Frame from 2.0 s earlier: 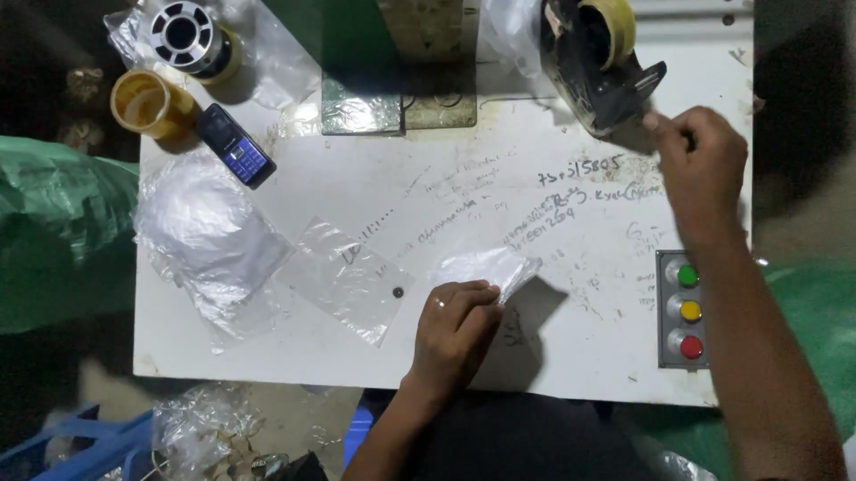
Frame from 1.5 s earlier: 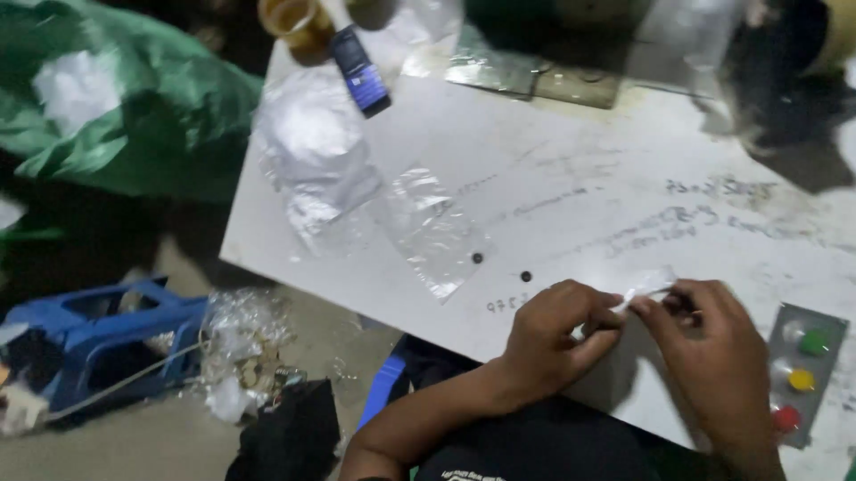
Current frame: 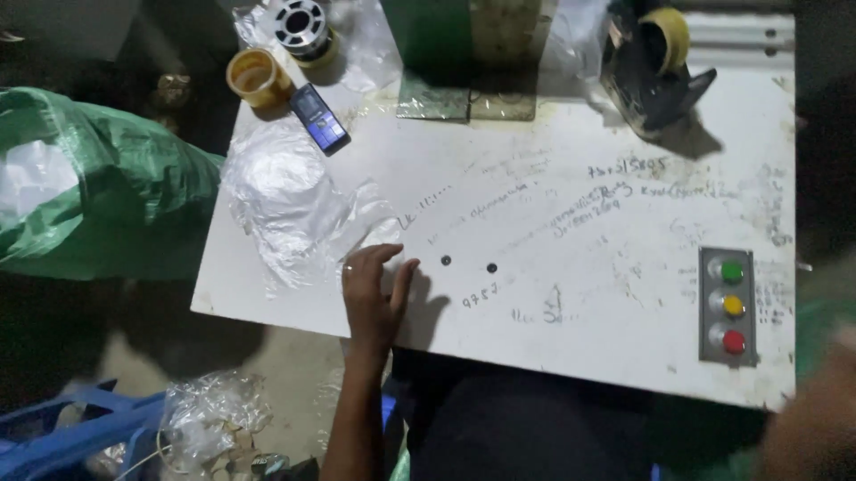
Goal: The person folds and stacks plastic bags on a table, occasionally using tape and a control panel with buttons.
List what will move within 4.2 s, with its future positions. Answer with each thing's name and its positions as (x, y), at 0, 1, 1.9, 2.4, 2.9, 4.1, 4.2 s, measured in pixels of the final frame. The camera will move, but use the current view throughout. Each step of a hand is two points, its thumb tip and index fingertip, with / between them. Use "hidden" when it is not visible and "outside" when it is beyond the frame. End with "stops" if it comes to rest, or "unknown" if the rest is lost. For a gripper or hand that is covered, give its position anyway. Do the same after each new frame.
single clear plastic bag: (368, 230) (581, 230) stops
stack of translucent plastic bags: (368, 53) (368, 53) outside (439, 182) (436, 191) stops
stack of translucent plastic bags: (578, 47) (578, 47) (580, 46) (627, 175) (539, 315) (550, 317) (543, 303)
black tape dispenser: (653, 73) (653, 73) (653, 73) (653, 73) (653, 73) (635, 37) (639, 29)
left hand: (415, 264)/(401, 252) (392, 114)/(399, 119) outside/(293, 17) (462, 174)/(386, 107) (502, 314)/(504, 308) (513, 314)/(512, 307) (511, 311)/(511, 302)
right hand: (729, 277)/(738, 271) (557, 167)/(572, 141) (575, 89)/(621, 65) (643, 200)/(667, 181) (556, 39)/(544, 30) (638, 79)/(690, 23) (647, 76)/(689, 19)

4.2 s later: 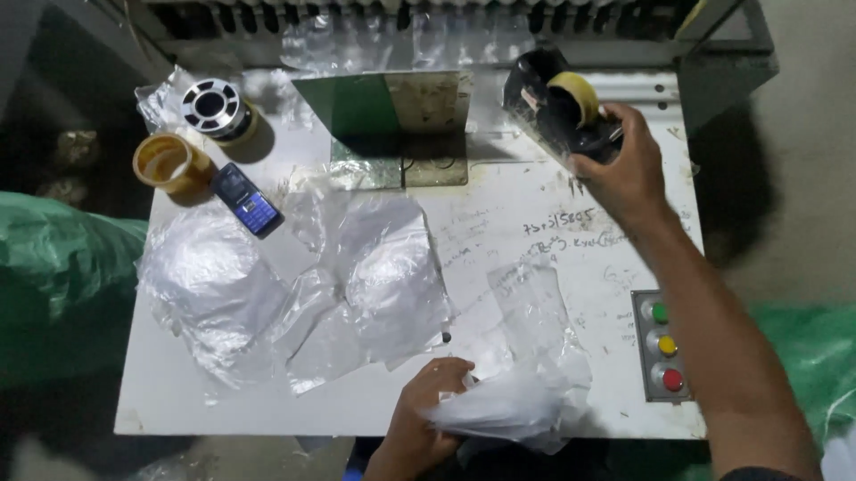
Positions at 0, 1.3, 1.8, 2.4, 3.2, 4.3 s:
single clear plastic bag: (532, 307) (532, 307) (540, 252) (493, 137) (555, 255) (530, 251)
stack of translucent plastic bags: (506, 404) (511, 399) (492, 377) (481, 367) (505, 377) (478, 364)
left hand: (475, 410)/(474, 398) (480, 402)/(475, 396) (466, 389)/(464, 379) (446, 383)/(452, 376) (478, 390)/(474, 384) (460, 374)/(459, 364)
right hand: (574, 161)/(603, 111) (522, 171)/(515, 170) (538, 215)/(538, 212) (511, 166)/(507, 167) (545, 288)/(538, 271) (530, 252)/(532, 241)

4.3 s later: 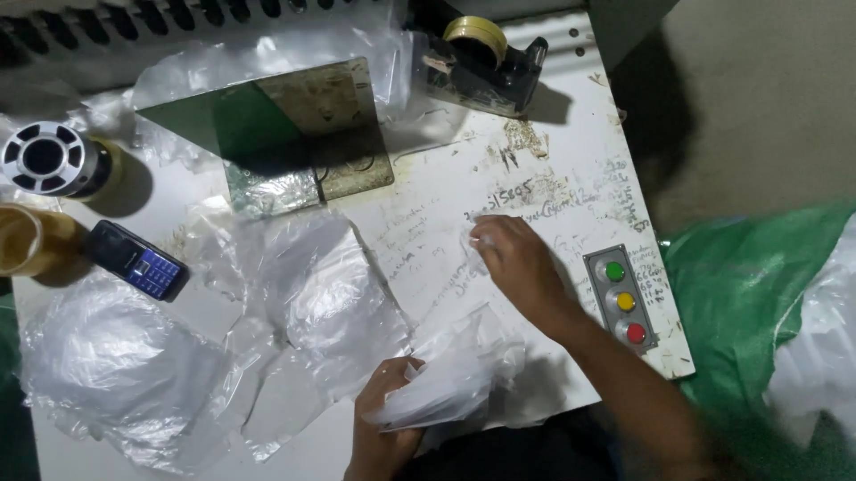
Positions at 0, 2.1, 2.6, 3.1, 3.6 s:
single clear plastic bag: (477, 240) (728, 280) hidden hidden hidden
stack of translucent plastic bags: (444, 383) hidden hidden (564, 417) (474, 384)
right hand: (478, 241)/(478, 228) (701, 305)/(712, 300) outside/(682, 431) (589, 430)/(580, 381) (509, 398)/(511, 372)

